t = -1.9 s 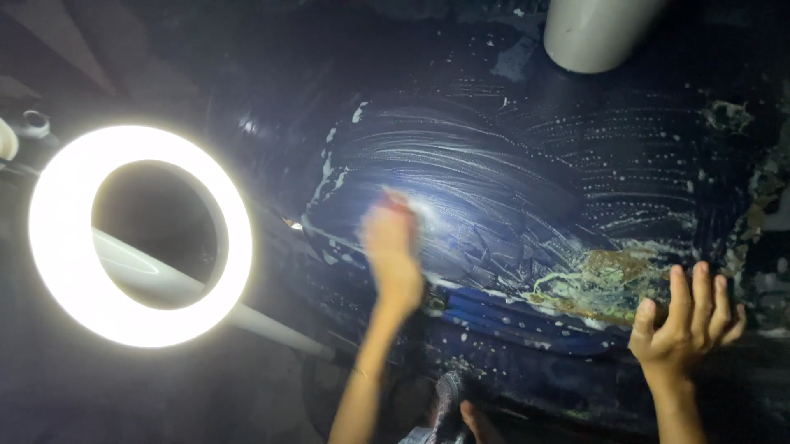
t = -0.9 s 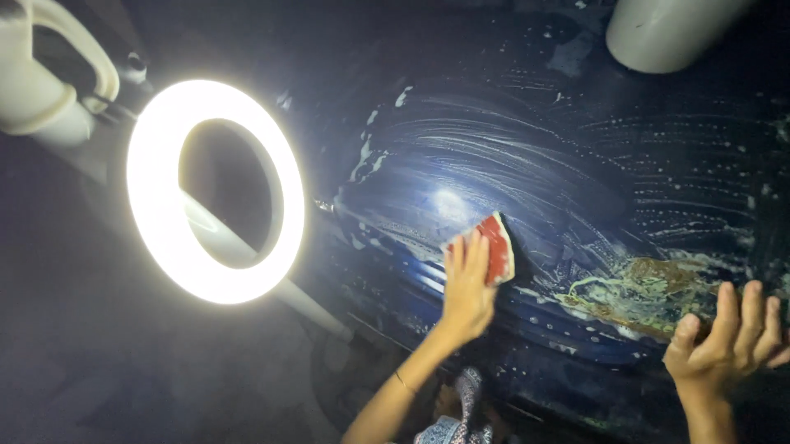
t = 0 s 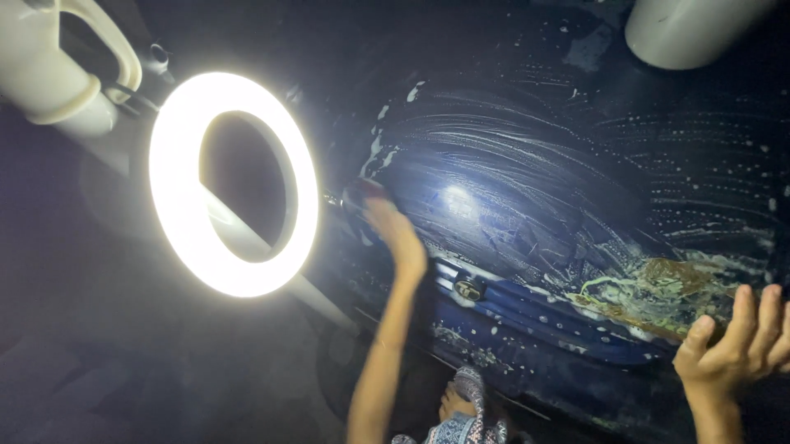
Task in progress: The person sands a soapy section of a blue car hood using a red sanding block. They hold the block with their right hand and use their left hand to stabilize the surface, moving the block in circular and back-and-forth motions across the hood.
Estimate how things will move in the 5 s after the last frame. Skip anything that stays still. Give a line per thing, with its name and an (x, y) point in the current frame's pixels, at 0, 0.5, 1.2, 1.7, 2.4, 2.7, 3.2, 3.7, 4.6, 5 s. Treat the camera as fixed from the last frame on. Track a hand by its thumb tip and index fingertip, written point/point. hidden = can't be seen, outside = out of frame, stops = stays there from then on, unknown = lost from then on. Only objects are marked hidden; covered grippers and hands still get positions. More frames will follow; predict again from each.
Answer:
red sanding block: (373, 200) (392, 201) (539, 272) (484, 225) (583, 275) (478, 221) (525, 255) (486, 241) (386, 188) (426, 188)
left hand: (392, 213)/(370, 203) (396, 213)/(381, 207) (533, 256)/(549, 262) (473, 222)/(492, 230) (559, 294)/(575, 282) (473, 231)/(494, 220) (519, 268)/(526, 270) (474, 232)/(498, 252) (394, 215)/(377, 185) (436, 206)/(418, 179)

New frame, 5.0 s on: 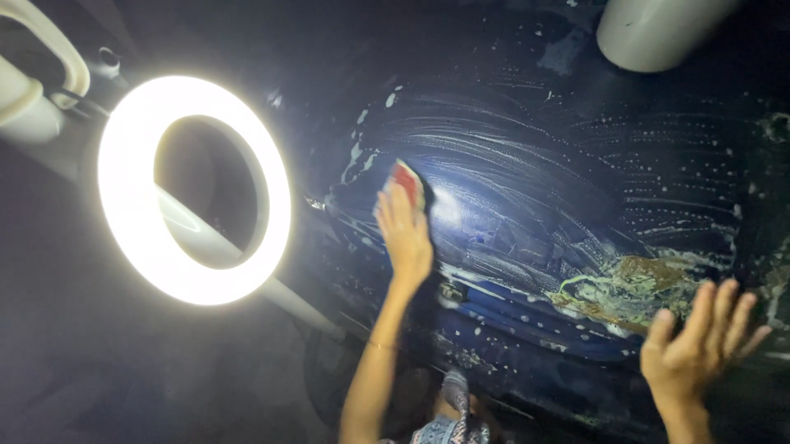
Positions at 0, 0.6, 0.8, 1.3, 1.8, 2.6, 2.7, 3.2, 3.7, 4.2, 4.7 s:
red sanding block: (405, 191) (451, 199) (385, 170) (454, 151) (592, 141) (498, 102) (534, 118) (462, 117) (544, 162) (583, 201) (599, 234)
left hand: (415, 209)/(397, 182) (444, 218)/(455, 203) (406, 182)/(377, 163) (471, 171)/(447, 143) (583, 167)/(587, 121) (511, 127)/(492, 92) (532, 143)/(526, 102) (476, 144)/(457, 107) (540, 198)/(538, 147) (569, 238)/(578, 188) (593, 264)/(592, 217)
right hand: (668, 311)/(706, 284) (542, 252)/(595, 204) (539, 244)/(589, 200) (560, 252)/(597, 212) (671, 253)/(714, 221) (673, 257)/(720, 222) (674, 257)/(721, 222) (676, 256)/(722, 221) (674, 258)/(719, 223) (668, 259)/(710, 225) (666, 259)/(711, 222)

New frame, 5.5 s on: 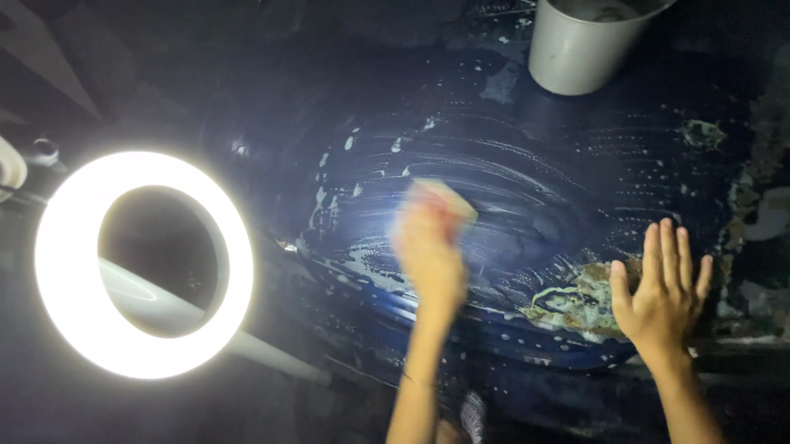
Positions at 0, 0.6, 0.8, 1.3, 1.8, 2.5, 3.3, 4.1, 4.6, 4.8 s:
red sanding block: (438, 211) (458, 214) (393, 212) (392, 208) (466, 236) (411, 211) (377, 209) (476, 224) (373, 168) (491, 187)
left hand: (423, 226)/(453, 217) (443, 251)/(467, 219) (410, 231)/(381, 204) (399, 217)/(387, 194) (465, 257)/(464, 225) (428, 242)/(415, 207) (393, 227)/(370, 198) (479, 237)/(472, 208) (392, 182)/(365, 163) (487, 210)/(484, 174)
right hand: (618, 264)/(653, 227) (617, 264)/(651, 228) (595, 264)/(639, 225) (534, 252)/(554, 207) stops

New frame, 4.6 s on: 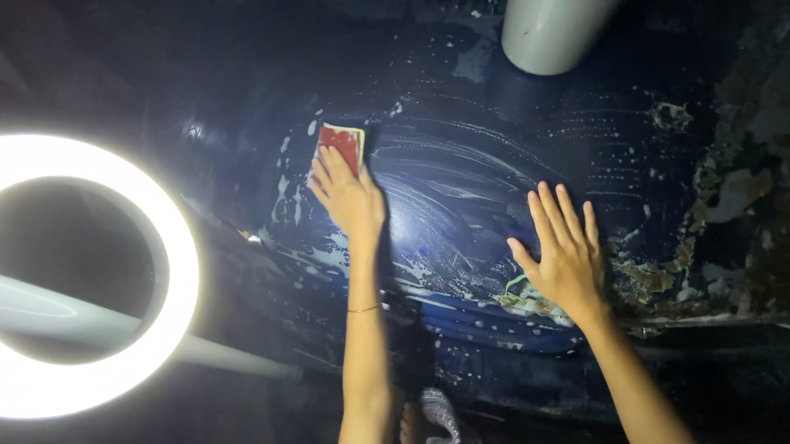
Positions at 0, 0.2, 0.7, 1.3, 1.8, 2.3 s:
red sanding block: (339, 153) (464, 173) (349, 179) (348, 213) (290, 214) (289, 220)
left hand: (361, 168)/(331, 148) (461, 197)/(458, 160) (356, 194)/(344, 173) (351, 225)/(358, 213) (291, 230)/(295, 215) (311, 232)/(282, 218)

